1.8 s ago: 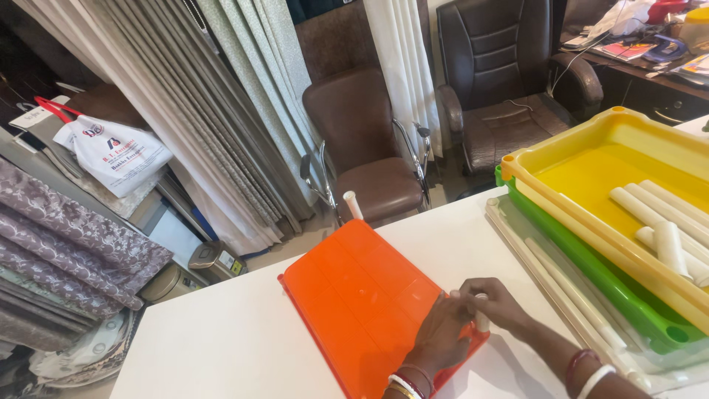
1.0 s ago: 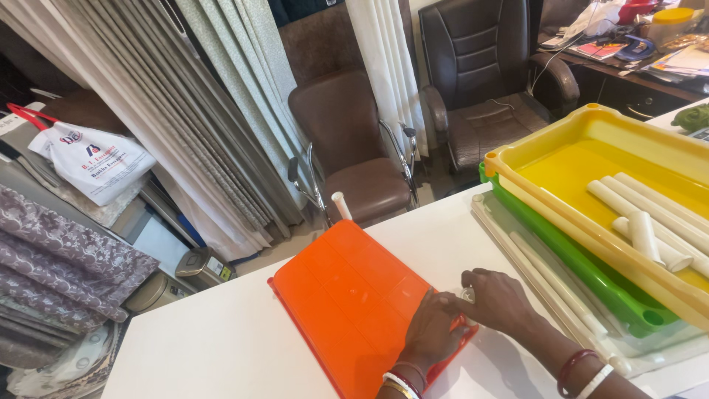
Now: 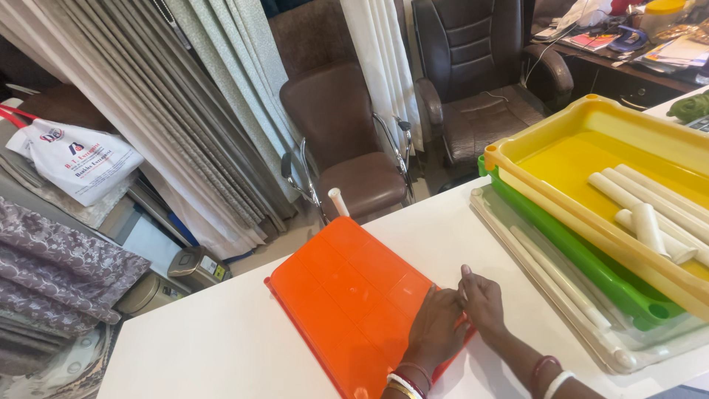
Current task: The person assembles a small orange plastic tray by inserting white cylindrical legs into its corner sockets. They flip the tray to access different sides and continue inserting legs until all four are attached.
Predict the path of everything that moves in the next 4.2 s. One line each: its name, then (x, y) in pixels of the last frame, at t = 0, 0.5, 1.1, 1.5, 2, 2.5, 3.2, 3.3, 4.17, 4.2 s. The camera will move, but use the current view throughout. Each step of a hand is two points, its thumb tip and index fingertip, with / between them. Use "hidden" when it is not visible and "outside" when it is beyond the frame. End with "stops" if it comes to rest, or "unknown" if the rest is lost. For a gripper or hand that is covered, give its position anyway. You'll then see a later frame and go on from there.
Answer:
left hand: (468, 322)/(469, 308) (467, 314)/(469, 297) (465, 320)/(467, 307) (467, 314)/(467, 300) (467, 312)/(468, 296) (463, 317)/(463, 306) (477, 316)/(465, 314) (478, 316)/(467, 314) (468, 308)/(465, 305) (467, 307)/(464, 303)
right hand: (465, 269)/(465, 299) (461, 273)/(462, 287) (447, 279)/(466, 301) (448, 268)/(462, 296) (453, 268)/(457, 282) (443, 288)/(460, 298) (449, 273)/(461, 297) (442, 283)/(458, 302) (454, 272)/(458, 278) (453, 271)/(457, 277)

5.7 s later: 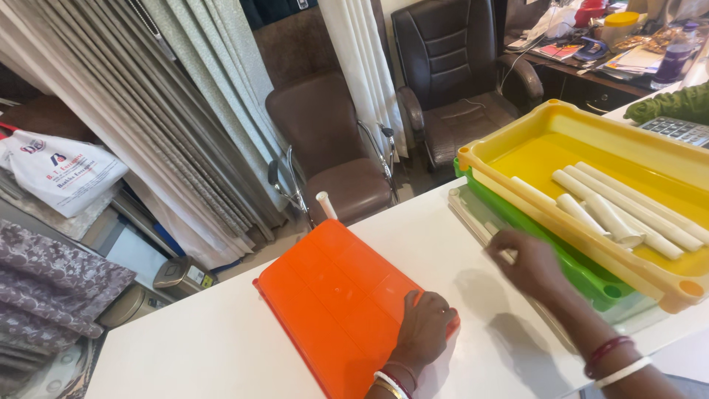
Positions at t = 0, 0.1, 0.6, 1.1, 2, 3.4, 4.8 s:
orange plastic tray: (343, 305) (343, 307) (334, 320) (341, 320) (326, 320) (330, 300) (331, 295)
short white cylindrical leg: (327, 206) (327, 206) (348, 211) (348, 214) (404, 258) (426, 279) (436, 283)
left hand: (450, 324)/(452, 325) (449, 333)/(453, 331) (411, 392)/(412, 378) (371, 330)/(340, 301) (375, 341)/(368, 299) (388, 327)/(392, 283) (434, 300)/(431, 284)
right hand: (494, 252)/(494, 247) (447, 288)/(446, 276) (389, 338)/(388, 300) (367, 316)/(377, 276) (359, 383)/(370, 350) (400, 322)/(401, 281) (433, 266)/(440, 276)

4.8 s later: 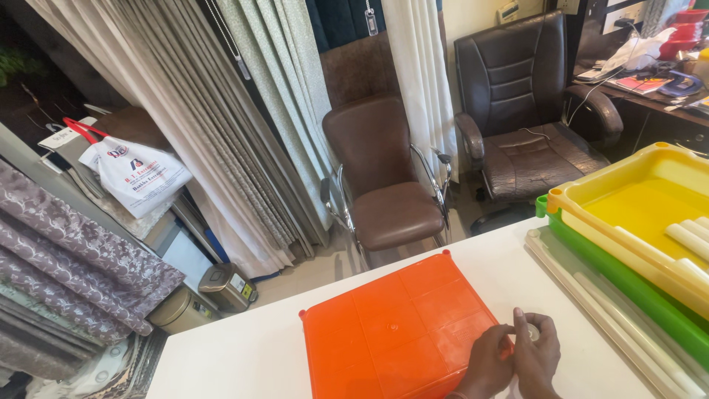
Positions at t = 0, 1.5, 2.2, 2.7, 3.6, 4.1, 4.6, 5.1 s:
orange plastic tray: (397, 330) (408, 329) (409, 324) (408, 327) stops
left hand: (519, 352)/(514, 333) (531, 341)/(519, 321) (534, 335)/(521, 318) (535, 338)/(521, 319) (515, 337)/(522, 324) (524, 334)/(522, 325) (530, 342)/(522, 331) (531, 341)/(524, 331)
right hand: (516, 313)/(520, 324) (509, 303)/(508, 317) (523, 285)/(523, 315) (515, 285)/(524, 314) (516, 290)/(520, 319) (506, 303)/(524, 324) (504, 287)/(513, 315) (507, 296)/(514, 310)

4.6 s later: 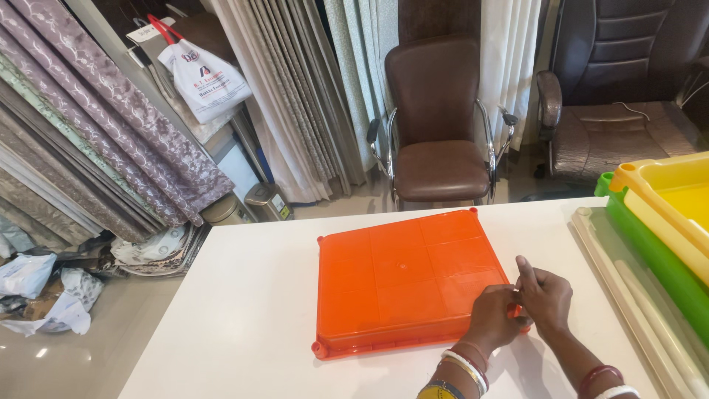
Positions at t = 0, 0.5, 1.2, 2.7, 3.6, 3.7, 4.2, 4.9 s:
right hand: (519, 262)/(520, 292) (518, 271)/(523, 288) (520, 273)/(523, 288) (530, 267)/(524, 291) (522, 272)/(522, 290) (516, 270)/(516, 294) (506, 288)/(522, 312) (506, 283)/(515, 306)

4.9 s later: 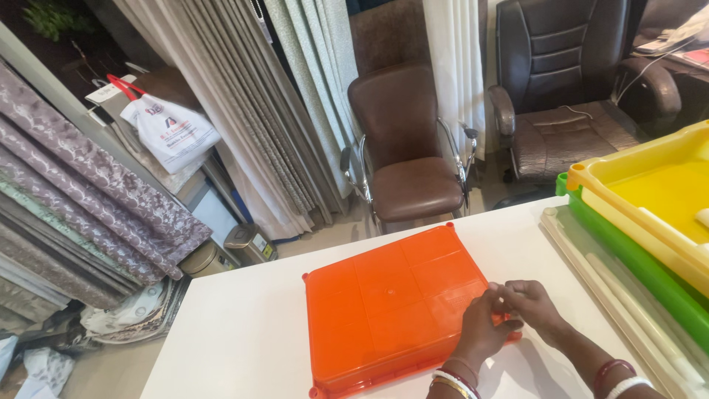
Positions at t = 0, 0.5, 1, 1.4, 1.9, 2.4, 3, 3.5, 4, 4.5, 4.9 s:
short white cylindrical leg: (517, 311) (527, 309) (522, 324) (519, 310) (519, 326) (516, 308) (522, 310) (651, 290) outside outside outside
left hand: (518, 321)/(512, 301) (520, 326)/(511, 294) (517, 331)/(519, 316) (515, 324)/(513, 312) (516, 329)/(512, 324) (513, 331)/(510, 309) (516, 320)/(513, 305) (640, 294)/(656, 279) outside outside outside/(689, 266)
right hand: (495, 288)/(506, 309) (514, 285)/(516, 298) (498, 308)/(513, 318) (498, 286)/(506, 304) (494, 300)/(517, 313) (493, 292)/(497, 309) (499, 296)/(503, 312) (653, 313)/(654, 274) outside outside (696, 317)/(672, 261)

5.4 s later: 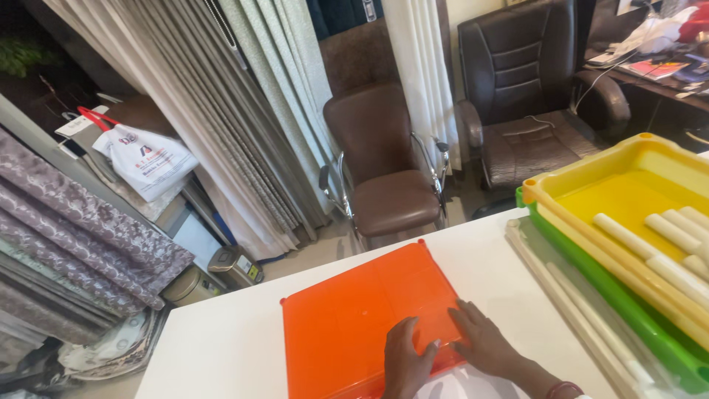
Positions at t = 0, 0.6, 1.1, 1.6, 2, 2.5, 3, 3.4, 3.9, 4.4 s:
orange plastic tray: (371, 321) (382, 318) (388, 310) (395, 313) (393, 314) (421, 301) (435, 344) (430, 332) (439, 332) (443, 315)
left hand: (438, 346)/(415, 318) (405, 364)/(378, 328) (358, 375)/(306, 373) (315, 389)/(303, 387) (309, 386)/(301, 380) (326, 371)/(287, 332) (308, 322)/(290, 312) (315, 311)/(305, 311) (333, 309)/(326, 309) (364, 352)/(335, 325)
right hand: (455, 344)/(451, 304) (459, 336)/(476, 313) (496, 326)/(490, 311) (498, 328)/(490, 316) (498, 325)/(497, 312) (530, 251)/(536, 242) (504, 250)/(511, 242) (490, 270)/(505, 256) (489, 369)/(498, 329) (480, 378)/(466, 345)

